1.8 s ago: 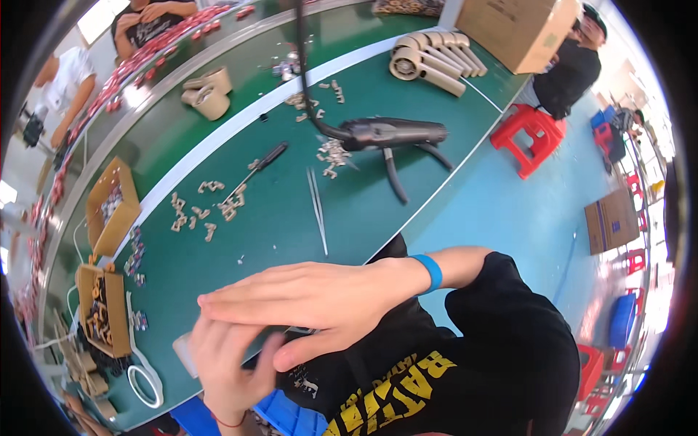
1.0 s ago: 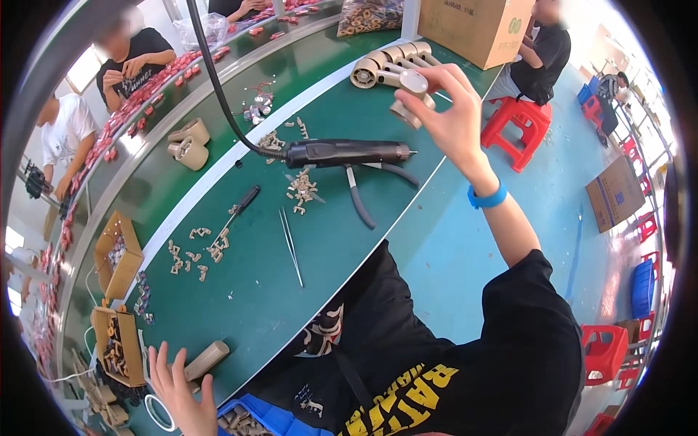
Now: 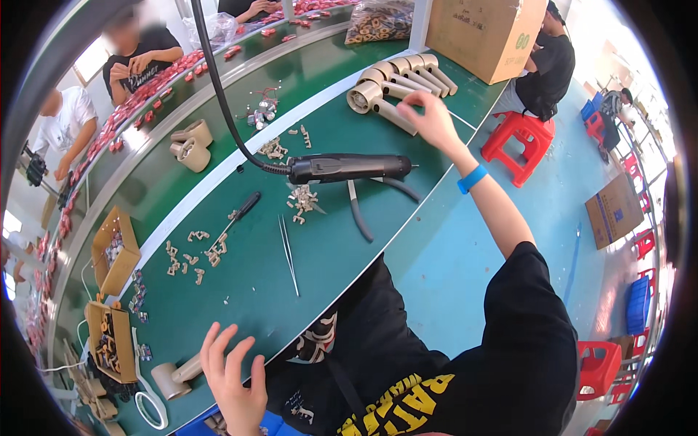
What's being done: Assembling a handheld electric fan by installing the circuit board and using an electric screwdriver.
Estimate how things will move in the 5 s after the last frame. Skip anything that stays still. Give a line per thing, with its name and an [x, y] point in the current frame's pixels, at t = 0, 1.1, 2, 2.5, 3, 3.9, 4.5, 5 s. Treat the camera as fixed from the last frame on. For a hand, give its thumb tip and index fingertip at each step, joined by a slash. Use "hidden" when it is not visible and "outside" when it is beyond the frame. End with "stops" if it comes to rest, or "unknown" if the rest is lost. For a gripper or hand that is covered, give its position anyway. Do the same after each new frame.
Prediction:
beige handheld fan: [191, 155] [191, 155] [191, 155] [191, 155] [191, 155] [191, 155] [164, 176] [158, 196]
left hand: [255, 363]/[251, 346] [256, 348]/[254, 337] [254, 347]/[255, 337] [252, 348]/[253, 339] [252, 349]/[253, 339] [252, 343]/[244, 339] [254, 348]/[245, 347] [252, 333]/[241, 333]
right hand: [400, 112]/[405, 102] [412, 93]/[415, 83] [408, 87]/[416, 69] [428, 93]/[434, 78] [419, 91]/[428, 73] [194, 189]/[182, 163] [204, 172]/[179, 148] [218, 132]/[218, 114]

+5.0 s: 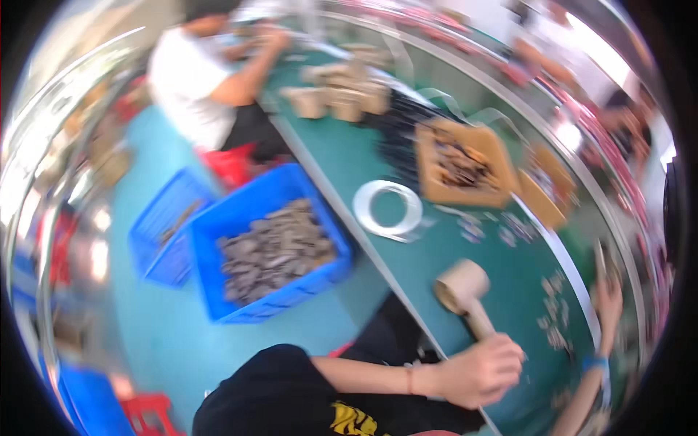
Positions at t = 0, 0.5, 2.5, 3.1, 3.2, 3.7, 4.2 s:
beige fan handle cover: [480, 323] [480, 323] [480, 323] [480, 323] [480, 323] [480, 323] [486, 345]
beige handheld fan: hidden hidden [599, 277] [607, 291] stops
tiny screw: hidden hidden hidden [518, 348] [518, 348] [517, 348] [525, 372]
left hand: [502, 384]/[507, 380] [505, 367]/[504, 363] [488, 380]/[493, 380] [466, 350]/[492, 340] [466, 349]/[488, 341] [472, 349]/[491, 341] [464, 346]/[492, 337]
right hand: [598, 275]/[607, 267] [584, 234]/[591, 229] [605, 268]/[615, 266] [522, 375]/[527, 366] [518, 376]/[524, 366] [518, 357]/[522, 353] [524, 378]/[529, 374]

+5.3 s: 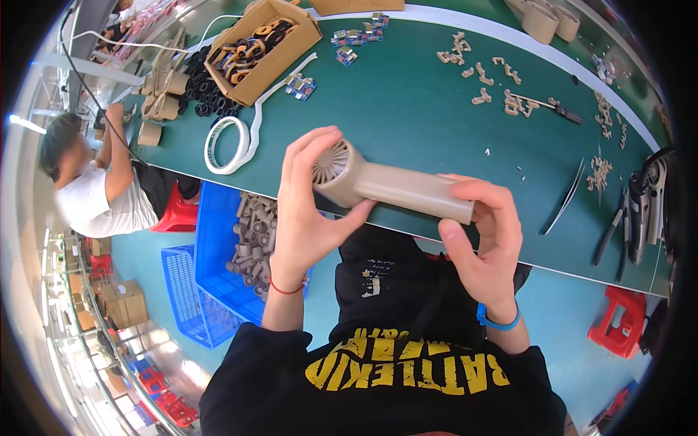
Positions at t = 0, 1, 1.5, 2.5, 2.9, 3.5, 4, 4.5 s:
beige handheld fan body: [369, 183] [400, 193] [395, 191] [396, 180] [388, 175] [379, 166] [398, 160] [379, 147]
beige fan handle cover: [414, 196] [459, 181] [453, 181] [449, 180] [451, 178] [489, 163] [524, 211] [463, 212]
left hand: [361, 198]/[334, 137] [416, 207]/[364, 138] [415, 196]/[370, 134] [413, 187]/[371, 127] [409, 183]/[361, 122] [396, 167]/[348, 117] [402, 152]/[342, 96] [377, 164]/[308, 103]
right hand: [442, 229]/[454, 192] [463, 184]/[466, 185] [460, 188]/[455, 191] [458, 188]/[447, 188] [443, 205]/[455, 167] [490, 187]/[502, 160] [502, 235]/[510, 201] [448, 243]/[481, 205]

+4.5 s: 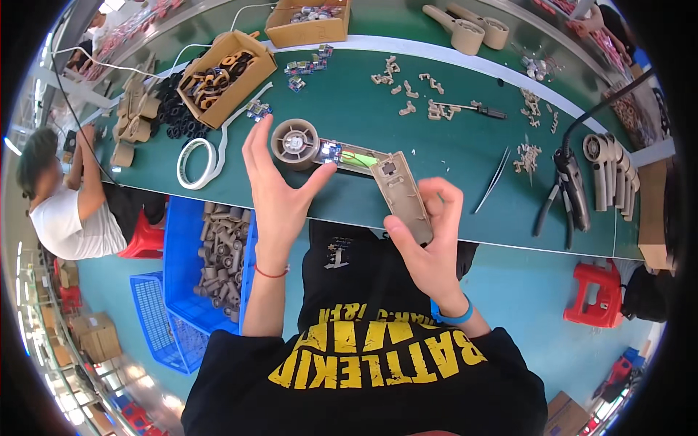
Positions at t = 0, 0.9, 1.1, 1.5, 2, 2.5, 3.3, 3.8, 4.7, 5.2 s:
beige handheld fan body: [327, 152] [342, 172] [346, 172] [348, 171] [358, 185] [371, 193] [371, 195] [371, 196] [377, 206] [374, 197]
beige fan handle cover: [401, 197] [487, 197] [485, 164] [464, 136] [466, 139] [459, 137] stops
metal tweezers: [493, 179] [493, 179] [493, 179] [493, 179] [493, 179] [493, 179] [434, 168] [425, 173] [426, 182] [461, 150]
left hand: [327, 166]/[270, 118] [336, 182]/[307, 134] [332, 175]/[316, 131] [343, 186]/[346, 162] [351, 198]/[356, 174] [353, 204]/[367, 177] [358, 206]/[365, 179] [361, 211]/[369, 181] [352, 215]/[364, 185] [357, 210]/[362, 183]
right hand: [390, 222]/[414, 187] [488, 184]/[464, 170] [489, 152]/[474, 158] [464, 129]/[468, 139] [473, 136]/[469, 119] [520, 195]/[514, 184] [417, 177]/[420, 163] [408, 181]/[409, 167] [402, 191]/[396, 177] [454, 169]/[446, 162]

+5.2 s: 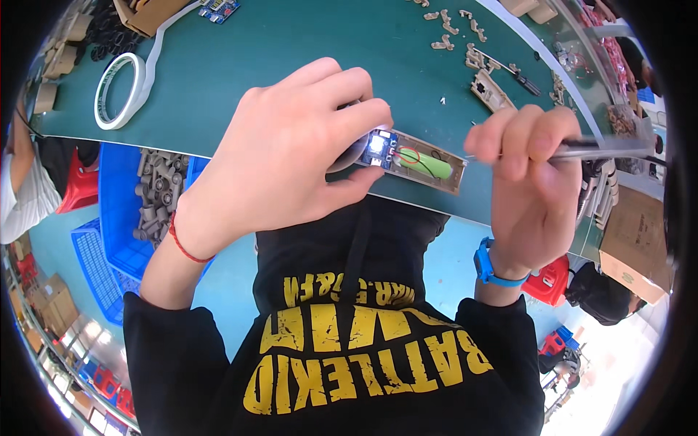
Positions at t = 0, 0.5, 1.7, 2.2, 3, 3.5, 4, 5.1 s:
beige handheld fan body: [386, 150] [388, 145] [384, 148] [393, 156] [420, 158] [418, 159] [390, 147] [381, 154]
metal tweezers: [567, 149] [496, 147] [528, 122] [414, 132] [434, 147] [431, 138] [448, 172] [416, 170]
left hand: [354, 162]/[374, 127] [362, 157]/[379, 124] [359, 159]/[368, 126] [358, 164]/[377, 129] [368, 161]/[389, 129] [369, 158]/[388, 127] [354, 156]/[378, 124] [340, 166]/[373, 128]

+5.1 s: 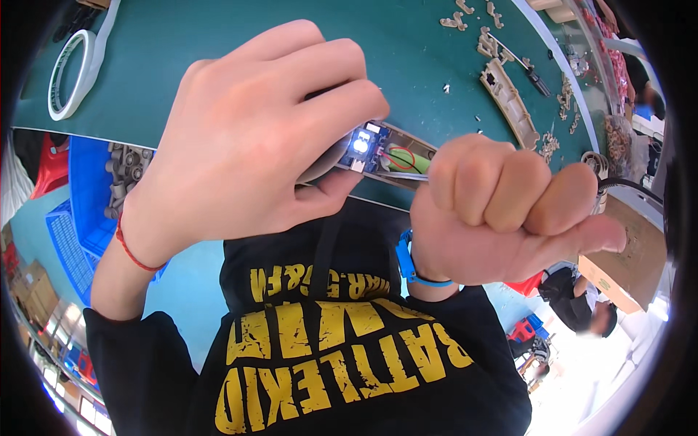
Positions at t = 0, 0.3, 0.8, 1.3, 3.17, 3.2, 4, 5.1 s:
beige handheld fan body: [369, 148] [364, 156] [367, 149] [366, 150] [410, 162] [410, 162] [359, 142] [368, 134]
beige fan handle cover: [509, 104] [509, 104] [509, 104] [509, 104] [509, 104] [509, 104] [509, 104] [531, 120]
metal tweezers: [412, 177] [406, 186] [413, 182] [407, 183] [418, 206] [419, 208] [589, 189] hidden
left hand: [316, 158]/[362, 117] [306, 165]/[360, 117] [312, 158]/[368, 116] [315, 158]/[367, 118] [340, 175]/[374, 124] [340, 174]/[376, 125] [326, 156]/[365, 116] [338, 141]/[368, 106]
right hand: [613, 235]/[535, 228] [606, 273]/[527, 252] [599, 257]/[528, 240] [592, 272]/[520, 245] [586, 323]/[507, 282] [588, 319]/[507, 281] [620, 277]/[596, 203] [516, 137]/[544, 100]

